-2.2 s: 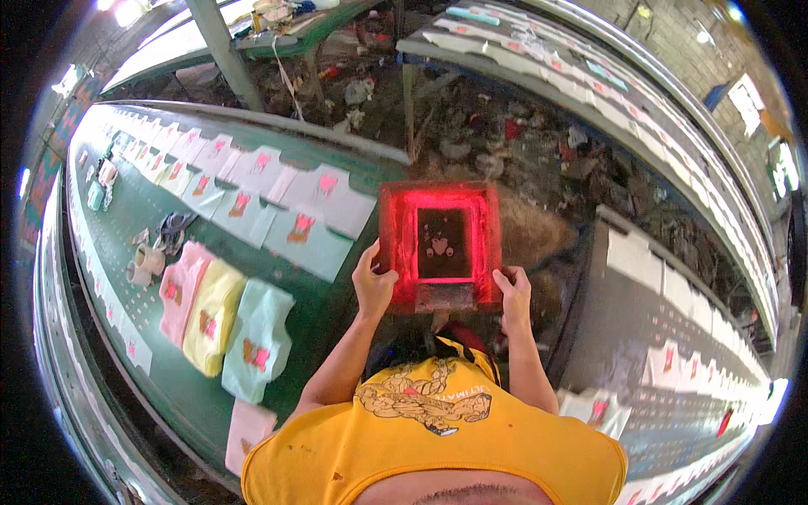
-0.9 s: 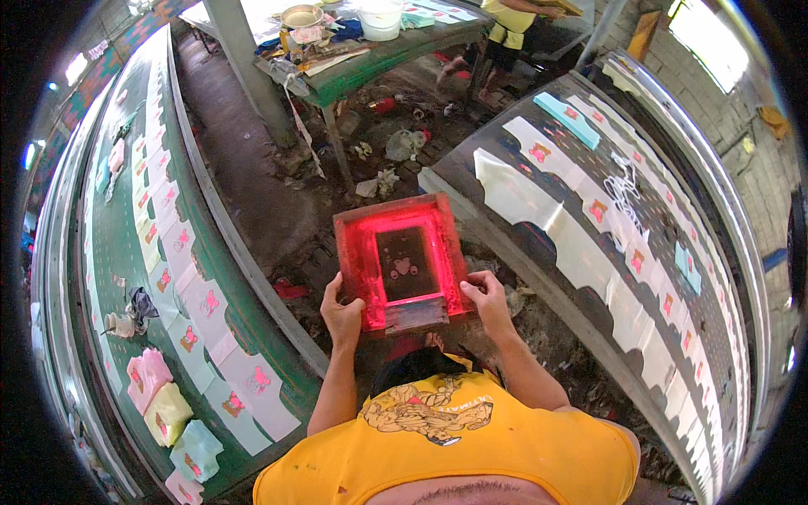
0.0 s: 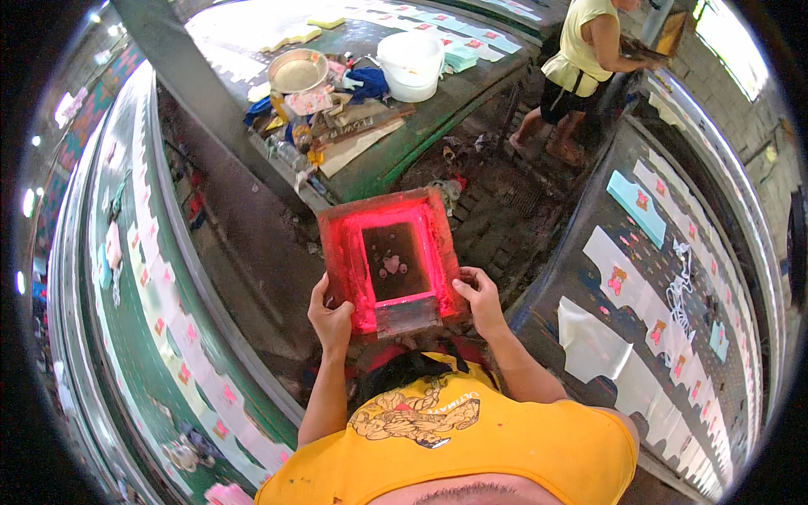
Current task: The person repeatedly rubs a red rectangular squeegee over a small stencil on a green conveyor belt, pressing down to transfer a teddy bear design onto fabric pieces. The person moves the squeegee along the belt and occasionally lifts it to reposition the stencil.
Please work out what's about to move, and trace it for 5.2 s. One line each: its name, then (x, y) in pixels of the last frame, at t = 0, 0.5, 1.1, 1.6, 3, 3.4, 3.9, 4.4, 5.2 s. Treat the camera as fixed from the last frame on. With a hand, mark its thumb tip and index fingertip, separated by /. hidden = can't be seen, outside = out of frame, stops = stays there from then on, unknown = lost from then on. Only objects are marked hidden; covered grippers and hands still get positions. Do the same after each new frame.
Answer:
red wooden screen-printing frame: (391, 261) (461, 169) (553, 101) (571, 54) outside outside outside outside outside
small wooden squeegee: (408, 317) (459, 209) (552, 118) (572, 66) (472, 2) outside outside outside outside
left hand: (347, 302)/(330, 273) (415, 181)/(411, 153) (522, 97)/(520, 82) (532, 44)/(525, 38) (436, 1)/(434, 2) outside outside outside outside
right hand: (456, 281)/(458, 272) (507, 196)/(504, 196) (587, 123)/(580, 126) (598, 66)/(594, 69) outside outside outside outside outside

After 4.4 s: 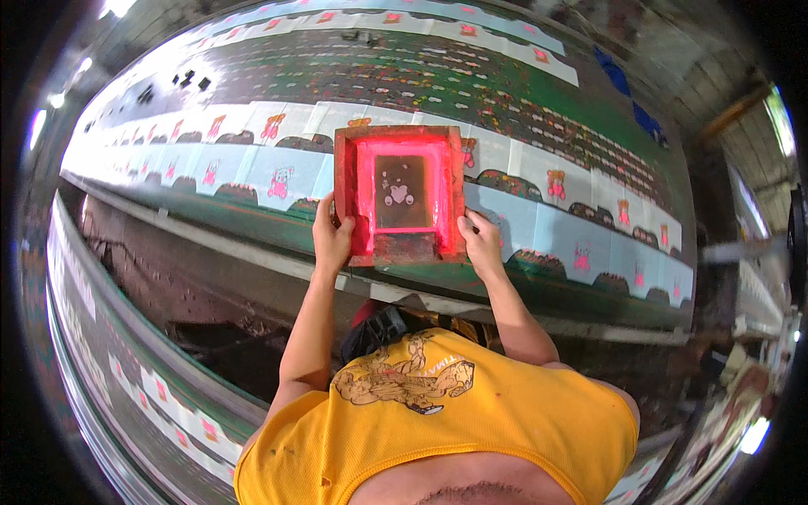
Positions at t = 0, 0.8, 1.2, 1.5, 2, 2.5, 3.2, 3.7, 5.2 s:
red wooden screen-printing frame: (400, 194) (387, 210) (383, 210) (384, 210) (384, 211) (385, 211) (472, 231) (581, 337) (682, 399)
small wooden squeegee: (405, 247) (377, 253) (374, 251) (371, 244) (388, 204) (382, 231) (455, 281) (545, 366) (664, 402)
left hand: (349, 220)/(338, 194) (341, 218)/(338, 193) (338, 218)/(335, 193) (337, 219)/(337, 192) (339, 220)/(338, 194) (340, 221)/(338, 196) (414, 232)/(404, 191) (545, 316)/(559, 292) (685, 374)/(694, 365)
right hand: (459, 219)/(459, 210) (430, 245)/(440, 235) (410, 247)/(429, 232) (379, 259)/(378, 243) (398, 219)/(392, 207) (393, 234)/(388, 222) (526, 282)/(508, 290) (590, 388)/(573, 389) (666, 432)/(657, 428)

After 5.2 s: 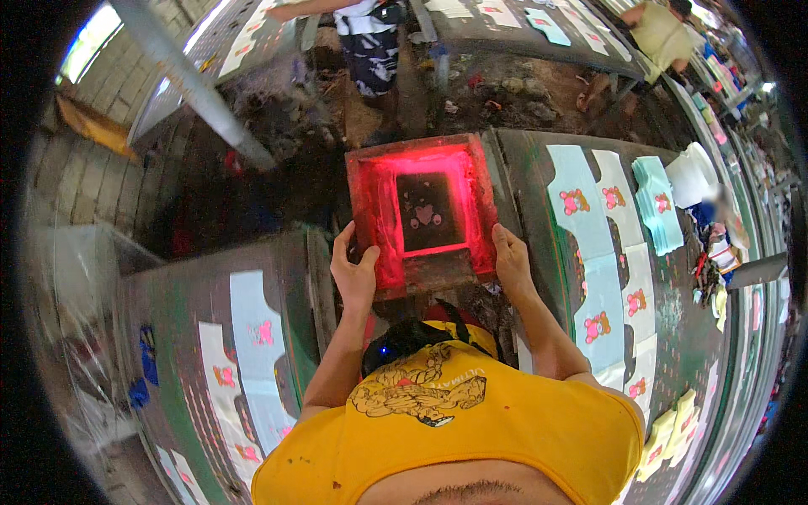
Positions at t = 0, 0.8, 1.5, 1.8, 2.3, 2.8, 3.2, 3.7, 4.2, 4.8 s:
red wooden screen-printing frame: (424, 215) (481, 84) (530, 63) (575, 76) (629, 98) (666, 99) (677, 105) (682, 90) (661, 66) (635, 35)
small wooden squeegee: (437, 270) (474, 117) (513, 75) (559, 85) (616, 102) (656, 99) (670, 106) (683, 99) (667, 79) (640, 45)
left hand: (373, 247)/(352, 223) (433, 78)/(432, 66) (499, 40)/(504, 34) (550, 52)/(554, 47) (609, 74)/(614, 71) (651, 77)/(652, 76) (663, 86)/(664, 83) (670, 76)/(669, 72) (652, 57)/(649, 53) (624, 28)/(621, 24)
right hand: (497, 224)/(490, 241) (530, 114)/(516, 122) (557, 97)/(545, 104) (596, 109)/(588, 118) (644, 127)/(634, 133) (679, 122)/(672, 128) (688, 128)/(682, 130) (696, 110)/(691, 112) (675, 82)/(671, 85) (649, 48)/(646, 52)

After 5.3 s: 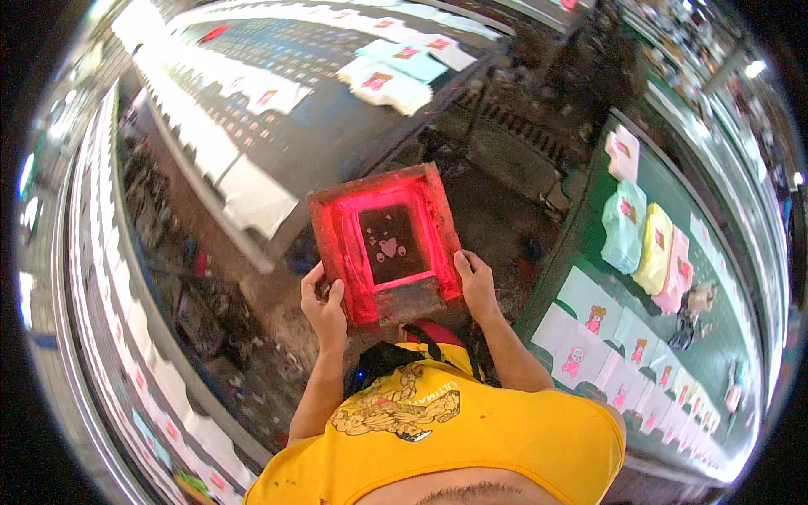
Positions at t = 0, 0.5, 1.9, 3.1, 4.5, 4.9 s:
red wooden screen-printing frame: (386, 245) (507, 166) (588, 60) (650, 88) (656, 112) (656, 110)
small wooden squeegee: (408, 300) (494, 212) (581, 71) (645, 93) (658, 123) (657, 121)
left hand: (337, 282)/(324, 264) (453, 161)/(456, 145) (563, 50)/(560, 42) (633, 75)/(632, 70) (643, 104)/(640, 98) (642, 102)/(639, 96)
right hand: (457, 254)/(454, 252) (550, 208)/(543, 212) (609, 79)/(604, 85) (663, 104)/(661, 109) (672, 134)/(672, 135) (672, 131)/(672, 132)

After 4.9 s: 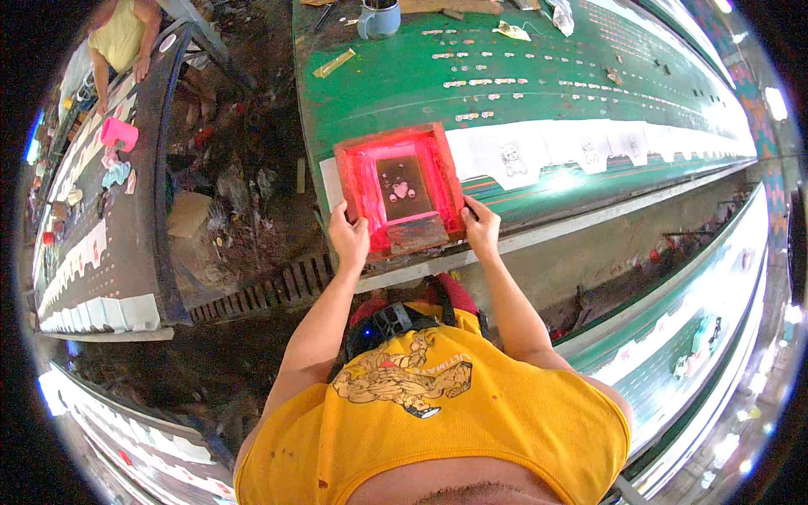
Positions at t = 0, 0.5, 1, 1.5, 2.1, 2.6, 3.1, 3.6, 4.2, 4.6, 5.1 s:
red wooden screen-printing frame: (400, 191) (399, 191) (400, 191) (404, 192) (402, 191) (486, 170) (501, 172) stops
small wooden squeegee: (417, 234) (415, 234) (417, 232) (397, 151) (420, 236) (508, 210) (519, 210) (531, 206) (529, 200) (513, 130) (530, 207)
left hand: (359, 218)/(344, 202) (355, 218)/(339, 200) (355, 218)/(340, 201) (361, 219)/(344, 201) (358, 219)/(341, 200) (446, 197)/(430, 176) (459, 196)/(443, 178) stops
right hand: (464, 209)/(466, 197) (423, 251)/(420, 231) (431, 241)/(420, 228) (408, 154)/(402, 145) (452, 209)/(464, 191) (536, 188)/(538, 180) (546, 190)/(546, 181) (531, 224)/(529, 203) (532, 209)/(526, 198) (510, 142)/(504, 132) (532, 221)/(527, 203)

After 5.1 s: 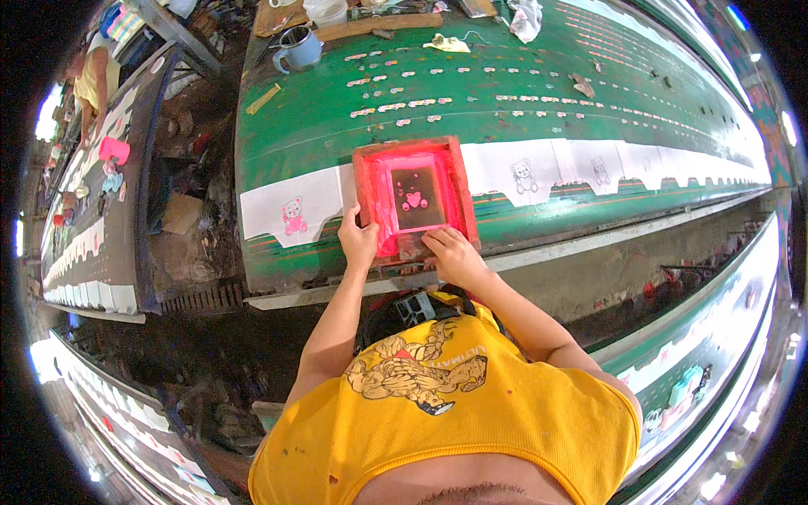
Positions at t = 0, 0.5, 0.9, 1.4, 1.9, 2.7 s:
red wooden screen-printing frame: (414, 199) (436, 191) (510, 184) (513, 185) (511, 183) (528, 184)
small wooden squeegee: (423, 244) (452, 240) (528, 226) (530, 224) (534, 216) (623, 221)
left hand: (370, 222)/(356, 203) (390, 218)/(374, 194) (469, 205)/(453, 182) (469, 204)/(454, 185) (471, 202)/(456, 184) (492, 185)/(482, 168)
right hand: (434, 256)/(427, 237) (494, 215)/(495, 209) (557, 206)/(557, 200) (560, 206)/(562, 198) (539, 227)/(533, 213) (679, 168)/(682, 145)

